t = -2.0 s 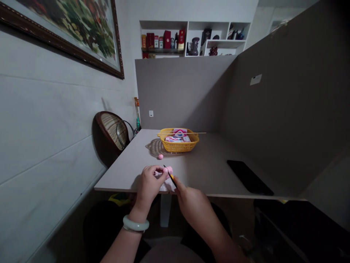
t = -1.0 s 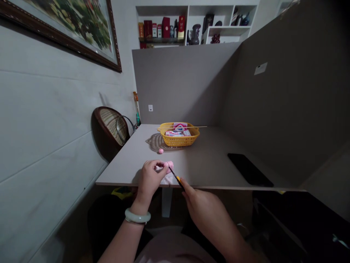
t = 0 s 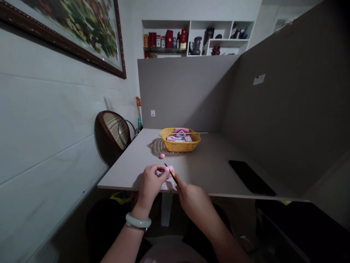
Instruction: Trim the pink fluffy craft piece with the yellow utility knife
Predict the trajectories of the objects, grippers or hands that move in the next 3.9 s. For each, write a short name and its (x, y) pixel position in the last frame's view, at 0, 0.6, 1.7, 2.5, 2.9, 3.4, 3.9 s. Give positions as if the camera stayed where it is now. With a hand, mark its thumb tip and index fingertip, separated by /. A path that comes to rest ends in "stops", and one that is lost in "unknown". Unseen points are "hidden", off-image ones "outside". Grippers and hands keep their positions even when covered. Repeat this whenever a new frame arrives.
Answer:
yellow and black utility knife: (174, 178) (181, 185) (177, 179) (196, 195) (190, 192) (185, 190) (182, 189)
pink fluffy yarn bundle: (170, 171) (170, 171) (171, 171) (176, 180) (174, 177) stops
left hand: (167, 170)/(166, 170) (167, 170)/(166, 171) (168, 171)/(168, 171) (173, 184)/(174, 184) (171, 179)/(172, 175) (173, 179)/(171, 176) (172, 182)/(174, 173)
right hand: (184, 191)/(177, 176) (189, 198)/(180, 183) (189, 194)/(179, 179) (208, 211)/(198, 195) (200, 207)/(191, 191) (195, 206)/(185, 190) (192, 202)/(182, 187)

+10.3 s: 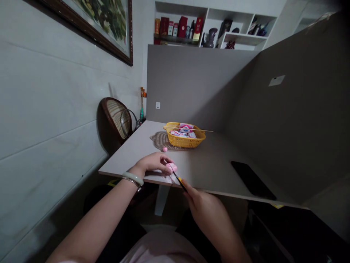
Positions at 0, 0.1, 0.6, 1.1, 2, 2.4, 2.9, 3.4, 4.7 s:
yellow and black utility knife: (180, 181) (182, 183) (180, 180) (180, 184) (181, 181) (182, 181) (179, 179) (176, 176) (178, 179)
right hand: (187, 192)/(181, 179) (189, 195)/(182, 181) (188, 194)/(182, 180) (190, 197)/(183, 182) (187, 191)/(180, 179) (187, 192)/(180, 178) (186, 190)/(180, 178) (184, 186)/(178, 175) (185, 190)/(179, 177)

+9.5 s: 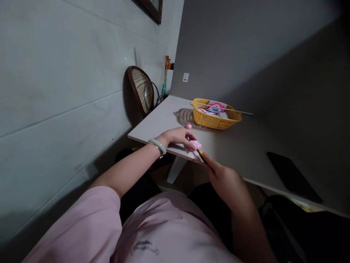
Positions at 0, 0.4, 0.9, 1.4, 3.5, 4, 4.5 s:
yellow and black utility knife: (202, 156) (202, 155) (206, 157) (201, 151) hidden hidden (206, 148)

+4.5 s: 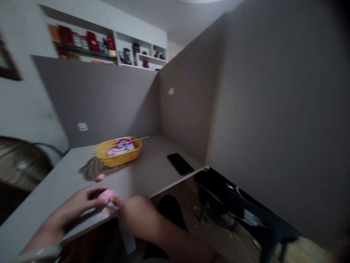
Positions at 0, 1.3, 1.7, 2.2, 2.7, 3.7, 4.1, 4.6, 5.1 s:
yellow and black utility knife: (113, 201) (111, 209) (111, 209) (117, 210) (118, 211) (119, 212) (126, 206) (118, 206) (118, 210)
pink fluffy yarn bundle: (107, 197) (105, 201) (105, 201) (107, 201) (106, 200) (102, 204) (99, 200) stops
left hand: (109, 199)/(110, 192) (103, 210)/(110, 195) (104, 210)/(110, 195) (104, 211)/(110, 195) (103, 211)/(110, 196) (104, 211)/(107, 203) (101, 201)/(101, 200) (97, 199)/(97, 197) (98, 203)/(97, 207)
right hand: (121, 222)/(116, 204) (122, 215)/(114, 204) (122, 217)/(114, 205) (124, 218)/(115, 206) (126, 218)/(117, 207) (131, 219)/(121, 209) (137, 215)/(128, 204) (127, 214)/(119, 204) (129, 220)/(119, 209)

